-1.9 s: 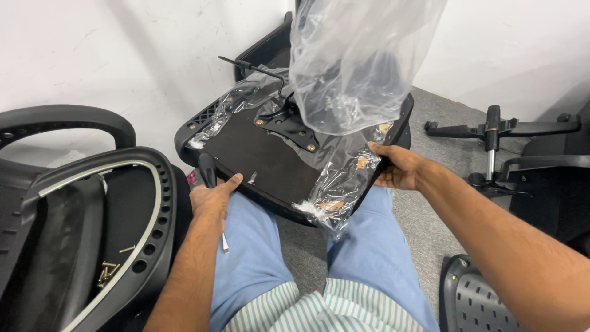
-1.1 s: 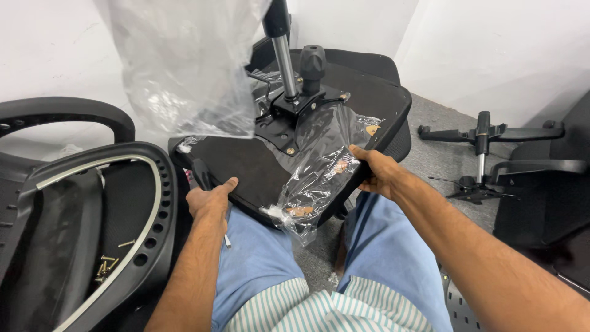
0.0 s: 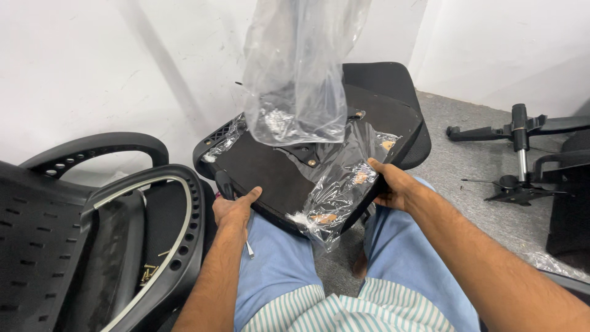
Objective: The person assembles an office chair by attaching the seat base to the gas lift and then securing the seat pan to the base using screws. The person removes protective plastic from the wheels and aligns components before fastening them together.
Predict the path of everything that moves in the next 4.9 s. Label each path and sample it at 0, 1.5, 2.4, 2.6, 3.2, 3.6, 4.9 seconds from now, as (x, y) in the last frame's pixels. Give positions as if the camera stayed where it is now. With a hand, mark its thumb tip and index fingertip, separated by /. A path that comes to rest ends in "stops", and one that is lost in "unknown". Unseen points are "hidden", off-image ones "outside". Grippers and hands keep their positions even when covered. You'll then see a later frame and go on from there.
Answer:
black chair seat with gas lift and wheeled base: (309, 152) (292, 120) (305, 104) (306, 107) (309, 99) stops
black-handled screwdriver: (231, 201) (231, 156) outside outside outside outside outside
translucent plastic bag: (298, 74) (298, 74) (419, 57) (456, 43) outside outside outside
left hand: (259, 191)/(244, 193) (246, 139)/(239, 150) outside outside outside outside outside
right hand: (371, 160)/(366, 179) (349, 53)/(309, 57) (423, 20)/(397, 34) outside/(458, 10) outside outside outside

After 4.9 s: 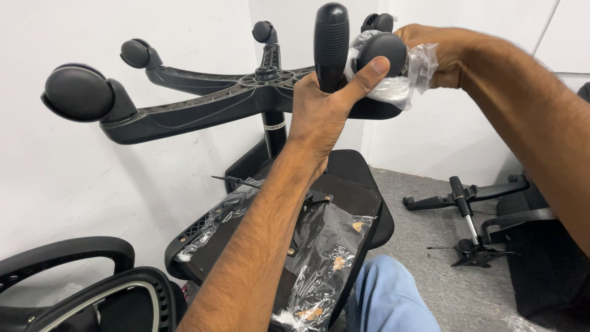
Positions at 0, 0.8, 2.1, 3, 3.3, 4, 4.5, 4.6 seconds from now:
black chair seat with gas lift and wheeled base: (286, 217) (275, 210) (287, 210) (282, 216) (282, 217) stops
black-handled screwdriver: (330, 83) (330, 86) (299, 101) (329, 133) (339, 142) (366, 146) (376, 145) (376, 146)
translucent plastic bag: (406, 78) (375, 61) (355, 68) (355, 67) (347, 73) (343, 90) (339, 94) (337, 93)
left hand: (383, 73)/(365, 102) (388, 75)/(356, 105) (328, 86)/(333, 92) (358, 108)/(341, 106) (351, 122)/(352, 130) (382, 115)/(369, 120) (392, 111)/(379, 116) (391, 112)/(376, 117)
right hand: (385, 66)/(385, 72) (356, 58)/(352, 56) (368, 70)/(352, 42) (366, 77)/(351, 34) (352, 85)/(349, 35) (326, 87)/(322, 34) (353, 94)/(324, 36) (345, 97)/(324, 41)

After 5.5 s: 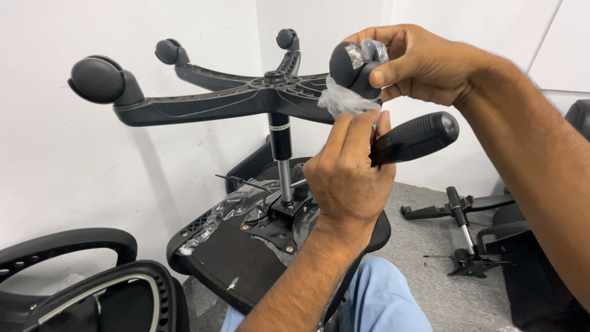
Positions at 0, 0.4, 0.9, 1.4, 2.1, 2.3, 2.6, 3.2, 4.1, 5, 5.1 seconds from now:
black chair seat with gas lift and wheeled base: (286, 210) (286, 212) (289, 210) (289, 211) (289, 210) (291, 209) (289, 212) (291, 214) (282, 226) (275, 222) (277, 222)
black-handled screwdriver: (380, 151) (387, 152) (396, 153) (411, 171) (407, 173) (405, 171) (405, 167) (372, 159) (337, 233) (325, 259) (325, 260)
translucent plastic bag: (347, 95) (349, 98) (359, 87) (365, 89) (343, 87) (344, 82) (339, 86) (305, 78) (397, 121) stops
clear plastic seat film: (323, 243) (323, 243) (323, 243) (323, 243) (323, 243) (323, 243) (323, 243) (323, 243) (323, 243) (290, 242) (292, 242)
left hand: (391, 116)/(377, 118) (397, 117)/(381, 115) (403, 120)/(386, 112) (406, 136)/(387, 106) (384, 141)/(366, 101) (390, 148)/(365, 99) (390, 154)/(364, 98) (390, 166)/(374, 156) (337, 254)/(323, 222) (310, 288)/(292, 274) (314, 293)/(298, 277)
right hand: (369, 79)/(345, 56) (355, 83)/(361, 48) (361, 91)/(374, 71) (407, 85)/(380, 67) (374, 102)/(375, 77) (371, 101)/(352, 57) (364, 96)/(338, 45) (292, 98)/(334, 54) (338, 221)/(339, 215) (315, 273)/(317, 256) (316, 271)/(318, 259)

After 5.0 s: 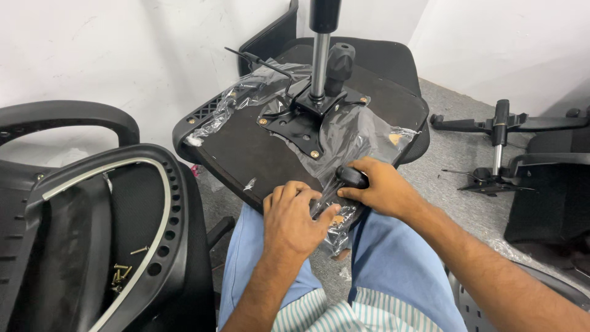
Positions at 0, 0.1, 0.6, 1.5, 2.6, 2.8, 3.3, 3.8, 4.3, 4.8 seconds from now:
black chair seat with gas lift and wheeled base: (304, 129) (306, 130) (309, 128) (312, 127) (309, 125) (312, 127) (313, 128) (314, 126) (313, 125) (319, 125)
black-handled screwdriver: (357, 181) (356, 182) (355, 187) (335, 169) (367, 156) (361, 149) (355, 148) (357, 135) (356, 139) (356, 131)
clear plastic seat film: (346, 161) (349, 161) (354, 159) (346, 147) (348, 139) (350, 137) (348, 130) (344, 135) stops
left hand: (337, 211)/(316, 192) (340, 217)/(323, 197) (314, 187)/(305, 186) (315, 198)/(309, 185) (313, 196)/(314, 180) (315, 191)/(316, 172) (336, 166)/(319, 151) (327, 157)/(327, 152) (329, 156)/(325, 153) (334, 160)/(330, 154)
right hand: (342, 195)/(346, 176) (344, 192)/(347, 179) (334, 203)/(337, 178) (314, 190)/(325, 158) (355, 167)/(333, 149) (350, 156)/(343, 146) (335, 154)/(334, 137) (346, 141)/(344, 132) (346, 145)/(339, 129) (342, 132)/(346, 121)

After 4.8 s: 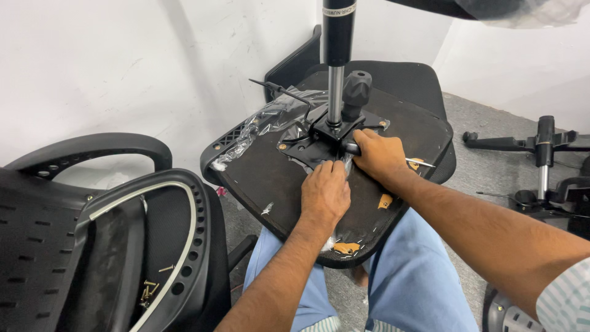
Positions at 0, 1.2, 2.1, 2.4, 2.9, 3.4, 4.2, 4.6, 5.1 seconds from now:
black chair seat with gas lift and wheeled base: (330, 148) (318, 153) (320, 156) (327, 156) stops
black-handled screwdriver: (369, 152) (408, 159) (434, 203) (439, 216) (440, 209) (438, 207) stops
clear plastic seat film: (347, 162) (340, 177) (342, 182) (342, 186) (342, 190) (342, 187) (344, 188) (346, 187) (344, 180)
left hand: (346, 182)/(341, 176) (337, 247)/(336, 217) (330, 276)/(331, 228) (322, 281)/(325, 232) (322, 283)/(325, 233) (322, 281)/(327, 231) (324, 281)/(326, 231) (324, 282)/(327, 233) (321, 273)/(332, 220)
right hand: (355, 153)/(358, 142) (386, 164)/(401, 154) (411, 161)/(423, 179) (414, 170)/(425, 188) (413, 168)/(428, 184) (413, 167)/(429, 184) (413, 168)/(427, 184) (414, 167)/(425, 182) (411, 169)/(422, 183)

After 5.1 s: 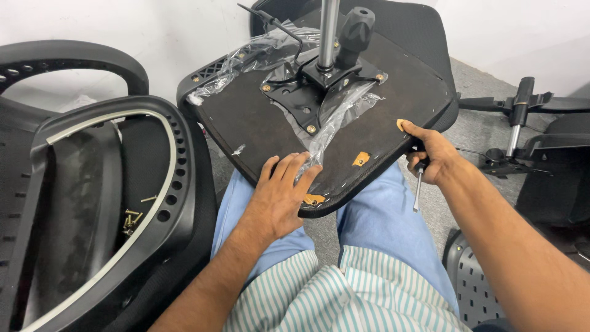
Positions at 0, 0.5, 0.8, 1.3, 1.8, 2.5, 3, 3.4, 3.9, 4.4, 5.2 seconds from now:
black-handled screwdriver: (421, 168) (422, 173) (424, 172) (445, 140) (331, 156) (335, 155) (341, 147) (343, 147) (343, 149) (346, 151) (359, 148)
clear plastic seat film: (334, 127) (337, 123) stops
black chair backrest with armrests: (65, 180) (65, 180) (65, 180) (65, 180) (65, 180) (65, 180) (65, 180) (65, 180) (38, 187) (35, 186) (47, 191)
left hand: (301, 218)/(317, 167) (293, 199)/(315, 168) (294, 199)/(319, 173) (319, 213)/(318, 165) (230, 171)/(236, 162) (139, 201)/(147, 187) (148, 189)/(152, 186) (140, 183)/(147, 179) (179, 188)/(159, 194) (170, 188)/(154, 200) (213, 177)/(193, 191)
right hand: (405, 123)/(413, 140) (405, 125)/(412, 143) (406, 128)/(412, 146) (409, 119)/(449, 112) (305, 164)/(314, 140) (307, 159)/(319, 142) (315, 155)/(325, 141) (317, 155)/(325, 142) (318, 154)/(327, 143) (319, 156)/(328, 144) (322, 133)/(327, 137)

